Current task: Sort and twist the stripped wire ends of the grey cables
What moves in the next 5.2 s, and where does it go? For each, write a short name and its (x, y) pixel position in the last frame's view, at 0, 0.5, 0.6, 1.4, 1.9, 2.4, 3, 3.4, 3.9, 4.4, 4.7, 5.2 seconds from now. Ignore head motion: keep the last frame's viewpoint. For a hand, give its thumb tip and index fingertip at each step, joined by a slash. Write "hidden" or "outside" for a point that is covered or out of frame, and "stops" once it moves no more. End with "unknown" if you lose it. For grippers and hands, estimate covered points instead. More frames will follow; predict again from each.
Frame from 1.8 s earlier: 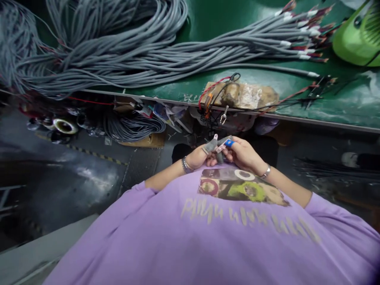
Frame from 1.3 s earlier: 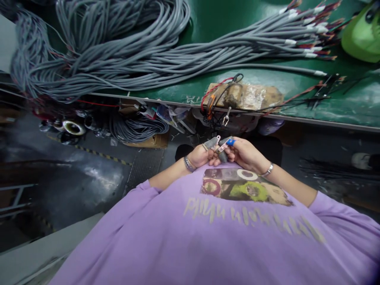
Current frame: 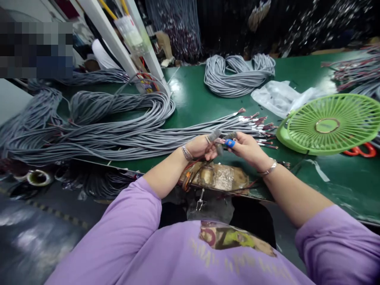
small pink clip: (221, 141) (219, 144) (218, 145) (218, 153) (222, 148) (232, 135) (222, 142) (216, 146) (217, 144) (218, 141) stops
left hand: (221, 132)/(223, 151) (223, 150)/(221, 136) (223, 151)/(220, 138) (223, 162)/(219, 149) (225, 158)/(219, 147) (213, 131)/(203, 130) (217, 134)/(213, 133) (217, 128)/(210, 132) (210, 132)/(212, 126) (215, 134)/(214, 127) (216, 133)/(215, 127) (215, 130)/(217, 125)
right hand: (223, 141)/(228, 144) (220, 143)/(223, 146) (220, 144)/(223, 146) (218, 153)/(219, 153) (221, 145)/(228, 148) (236, 131)/(240, 134) (227, 142)/(226, 140) (219, 146)/(222, 144) (222, 146)/(220, 144) (224, 142)/(223, 141) stops

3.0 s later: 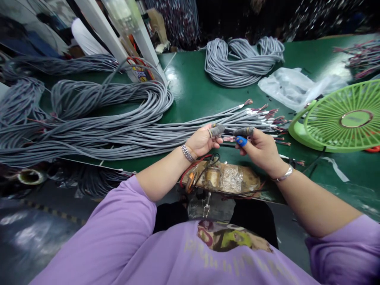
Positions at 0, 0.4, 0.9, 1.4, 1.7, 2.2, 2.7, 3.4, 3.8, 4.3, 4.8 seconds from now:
small pink clip: (230, 139) (224, 144) (225, 142) (227, 139) (228, 137) (227, 138) (218, 148) (218, 149) (218, 152) (224, 141) (232, 136)
left hand: (224, 129)/(220, 128) (225, 123)/(216, 128) (217, 128)/(219, 121) (222, 130)/(221, 121) (224, 129)/(223, 121) (224, 126)/(226, 120) (211, 110)/(230, 119) (202, 115)/(231, 115) (208, 120)/(234, 119) (216, 114)/(219, 126) (229, 125)/(227, 143)
right hand: (237, 139)/(235, 137) (229, 144)/(230, 141) (231, 144)/(229, 142) (234, 140)/(232, 138) (235, 136)/(234, 136) (233, 137)/(233, 137) (225, 147)/(225, 145) (227, 151)/(223, 149) (227, 153)/(221, 152) (230, 139)/(233, 140) (238, 135)/(240, 135)

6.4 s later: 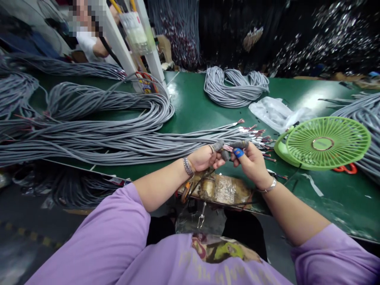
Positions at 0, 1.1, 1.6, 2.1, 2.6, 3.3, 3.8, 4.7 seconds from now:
small pink clip: (228, 148) (228, 150) (230, 149) (229, 150) (229, 158) (229, 152) (225, 164) hidden
left hand: (226, 136)/(226, 160) (229, 141)/(226, 158) (231, 141)/(229, 164) (228, 146)/(228, 155) (233, 154)/(225, 161) (230, 148)/(218, 169) (213, 124)/(211, 148) (236, 164)/(229, 166)
right hand: (233, 149)/(234, 149) (226, 153)/(229, 155) unknown

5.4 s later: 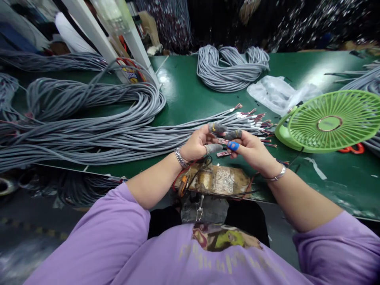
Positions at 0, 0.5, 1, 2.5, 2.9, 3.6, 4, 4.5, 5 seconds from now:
small pink clip: (221, 142) (219, 150) (222, 146) (222, 142) (210, 150) (211, 156) (214, 147) (225, 138) (227, 139)
left hand: (223, 148)/(221, 131) (226, 158)/(222, 145) (227, 155)/(220, 142) (226, 135)/(220, 135) (209, 113)/(228, 126) (212, 121)/(231, 131) (206, 113)/(216, 126) (224, 132)/(220, 142) (225, 137)/(223, 147)
right hand: (226, 144)/(227, 140) (223, 151)/(224, 149) (224, 147)/(226, 145) (222, 139)/(226, 138) (213, 149)/(214, 147) (217, 157)/(213, 155) (218, 145)/(220, 145) (229, 137)/(232, 137) (229, 137)/(231, 137)

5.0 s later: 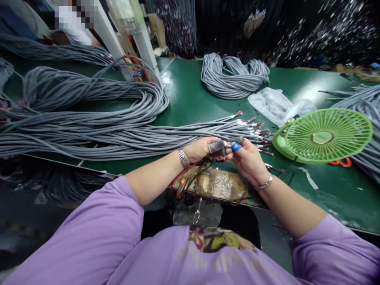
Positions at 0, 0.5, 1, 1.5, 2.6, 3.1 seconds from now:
small pink clip: (221, 158) (221, 158) (222, 159) (222, 155) (220, 150) (222, 149)
left hand: (227, 142)/(224, 152) (227, 140)/(223, 150) (224, 138)/(216, 142) (223, 140)/(216, 138) (226, 143)/(218, 145) (226, 145)/(219, 145)
right hand: (231, 142)/(232, 143) (229, 148)/(230, 143) (228, 159)/(226, 152) (227, 156)/(225, 155) (226, 152)/(223, 146) (227, 150)/(226, 145)

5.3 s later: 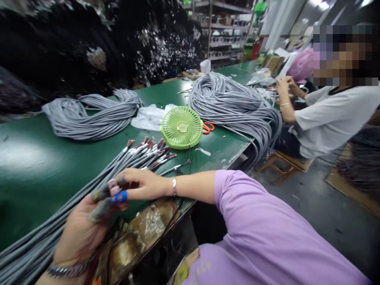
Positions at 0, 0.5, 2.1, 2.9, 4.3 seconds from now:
small pink clip: (115, 191) (128, 170) (110, 183) outside outside
small pink clip: (112, 184) (128, 166) (110, 177) outside outside
left hand: (117, 196)/(114, 188) (101, 186)/(105, 190) (69, 283)/(56, 281) outside (133, 283)/(145, 271)
right hand: (113, 202)/(118, 191) (126, 182)/(132, 178) (114, 190)/(111, 188) outside outside

